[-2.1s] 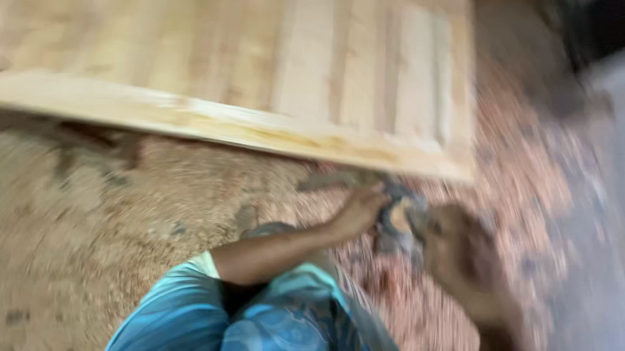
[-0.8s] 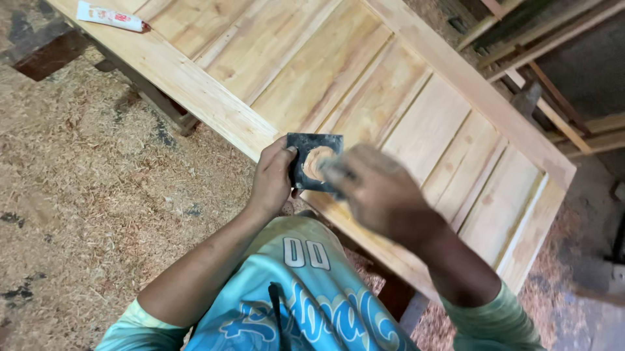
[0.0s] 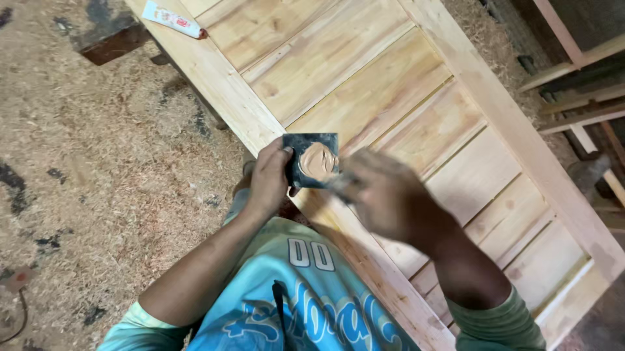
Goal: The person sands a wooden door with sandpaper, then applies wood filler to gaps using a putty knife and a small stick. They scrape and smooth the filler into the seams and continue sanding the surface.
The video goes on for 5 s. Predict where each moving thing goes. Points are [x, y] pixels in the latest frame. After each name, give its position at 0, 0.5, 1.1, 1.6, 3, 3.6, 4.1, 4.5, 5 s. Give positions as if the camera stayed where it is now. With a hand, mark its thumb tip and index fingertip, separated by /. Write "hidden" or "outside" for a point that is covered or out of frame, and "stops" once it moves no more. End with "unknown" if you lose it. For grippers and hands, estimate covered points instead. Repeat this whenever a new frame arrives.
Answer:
square metal scraper with blob of wood filler: [312, 160] [310, 100] [268, 105] [218, 80] [215, 77] [215, 77] hidden hidden hidden
plain square metal putty scraper: [343, 186] [311, 72] [303, 116] [264, 118] [253, 113] [253, 113] [253, 113] hidden hidden
chisel with yellow and black handle: hidden hidden hidden hidden [347, 49] [417, 306] outside [552, 257] [552, 235]
left hand: [288, 148]/[305, 147] [294, 97]/[305, 96] [250, 104]/[264, 101] [208, 92]/[217, 90] [176, 101]/[170, 120] [335, 188]/[323, 192] [420, 248]/[424, 236] [461, 231]/[466, 209] [468, 229]/[474, 209]
right hand: [363, 184]/[332, 171] [342, 128]/[329, 104] [325, 130]/[318, 124] [277, 137]/[278, 129] [340, 47]/[346, 49] [414, 301]/[409, 299] [482, 340]/[474, 339] [547, 242]/[538, 242] [541, 215]/[533, 220]

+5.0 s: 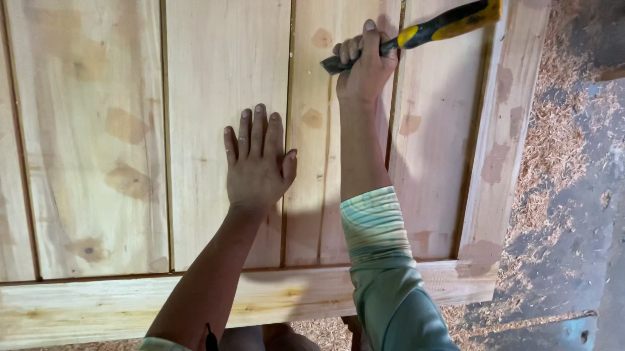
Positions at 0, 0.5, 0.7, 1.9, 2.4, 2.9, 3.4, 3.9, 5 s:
chisel with yellow and black handle: [407, 38] [403, 82] [400, 103] [384, 257] [376, 294] [413, 236] [415, 44] [387, 149] [413, 68]
right hand: [371, 22]/[367, 40] [366, 55]/[360, 78] [365, 71]/[360, 92] [351, 227]/[347, 245] [348, 259]/[344, 276] [392, 213]/[379, 228] [380, 27]/[374, 46] [356, 112]/[350, 129] [376, 49]/[372, 69]

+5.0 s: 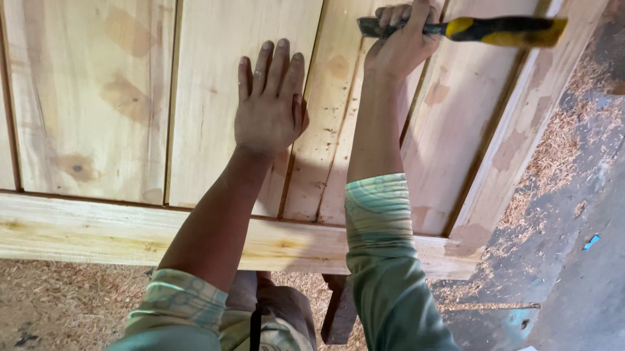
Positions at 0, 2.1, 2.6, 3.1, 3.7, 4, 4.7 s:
chisel with yellow and black handle: [459, 29] [385, 229] [380, 234] [426, 267] [411, 272] [414, 267] [409, 253]
left hand: [297, 95]/[296, 53] [300, 91]/[289, 95] [293, 95]/[289, 90] unknown
right hand: outside/[414, 23] [353, 205]/[347, 221] [352, 213]/[347, 228] [405, 241]/[391, 254] [402, 258]/[382, 266] [396, 254]/[381, 262] [389, 244]/[376, 252]

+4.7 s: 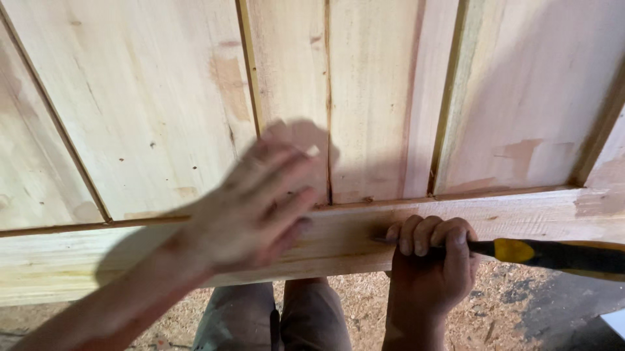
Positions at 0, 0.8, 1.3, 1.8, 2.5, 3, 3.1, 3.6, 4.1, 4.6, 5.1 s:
chisel with yellow and black handle: [510, 251] [553, 198] outside outside stops
left hand: [316, 217]/[314, 183] outside [156, 214]/[122, 151] outside outside outside outside outside outside [34, 113]/[67, 70] [55, 144]/[84, 106]
right hand: [463, 230]/[441, 245] [491, 190]/[471, 190] [548, 44]/[561, 24] [232, 117]/[215, 112] outside outside unknown

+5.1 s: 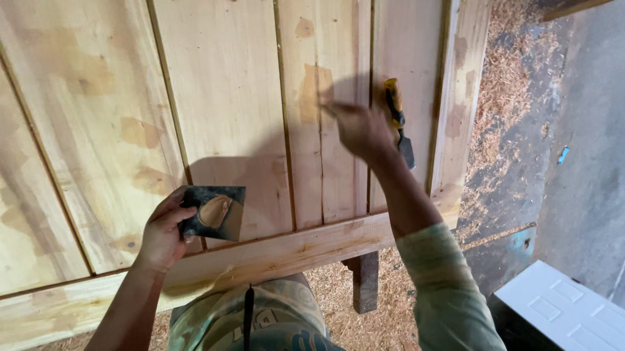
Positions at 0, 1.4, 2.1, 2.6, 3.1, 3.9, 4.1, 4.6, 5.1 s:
square metal scraper with blob of wood filler: [214, 212] [242, 207] [248, 214] [255, 215] [259, 208] [253, 231] [253, 237] [251, 256] [349, 327]
plain square metal putty scraper: [327, 105] [359, 123] [324, 170] [309, 156] [317, 195] [341, 180] [303, 192] [309, 208] [400, 268]
left hand: [193, 207]/[201, 186] [217, 208]/[226, 189] [222, 210]/[232, 191] [228, 213]/[237, 195] [230, 211]/[240, 195] [223, 223]/[235, 205] [226, 225]/[239, 211] [229, 238]/[239, 218] [317, 299]/[311, 287]
right hand: [345, 106]/[322, 97] [349, 136]/[340, 124] [331, 176]/[321, 159] [327, 166]/[318, 151] [320, 204]/[315, 187] [337, 182]/[337, 171] [307, 199]/[307, 184] [315, 199]/[309, 191] [397, 252]/[392, 240]

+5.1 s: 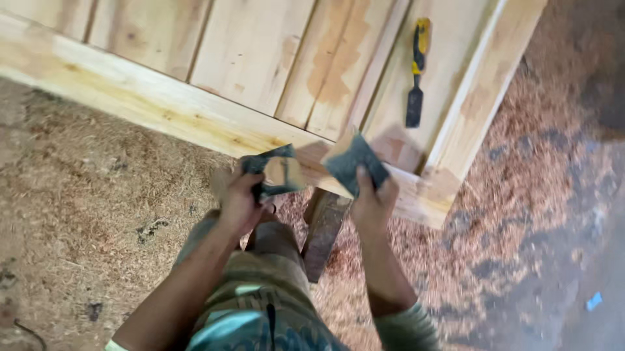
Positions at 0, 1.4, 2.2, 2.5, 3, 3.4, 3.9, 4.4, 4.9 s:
square metal scraper with blob of wood filler: [273, 173] [342, 205] [364, 202] [364, 202] [356, 207] [336, 211] [362, 176] [388, 176] [400, 248]
plain square metal putty scraper: [355, 165] [329, 129] [336, 122] [336, 60] [305, 130] [328, 103] [425, 102] [386, 160] [388, 228]
chisel with yellow and black handle: [417, 72] [417, 72] [417, 72] [417, 72] [417, 72] [417, 72] [417, 72] [417, 72] [378, 104]
left hand: [258, 183]/[259, 168] [336, 218]/[327, 205] [361, 214]/[344, 203] [363, 217]/[343, 207] [350, 221]/[328, 212] [334, 225]/[322, 213] [357, 190]/[356, 178] [389, 193]/[390, 183] [410, 264]/[403, 254]
right hand: [360, 168]/[360, 158] [336, 128]/[327, 123] [345, 124]/[325, 128] [346, 73]/[338, 69] [313, 129]/[305, 124] [334, 100]/[325, 99] [436, 86]/[423, 79] [423, 120]/[411, 113] [389, 110]/[384, 103]

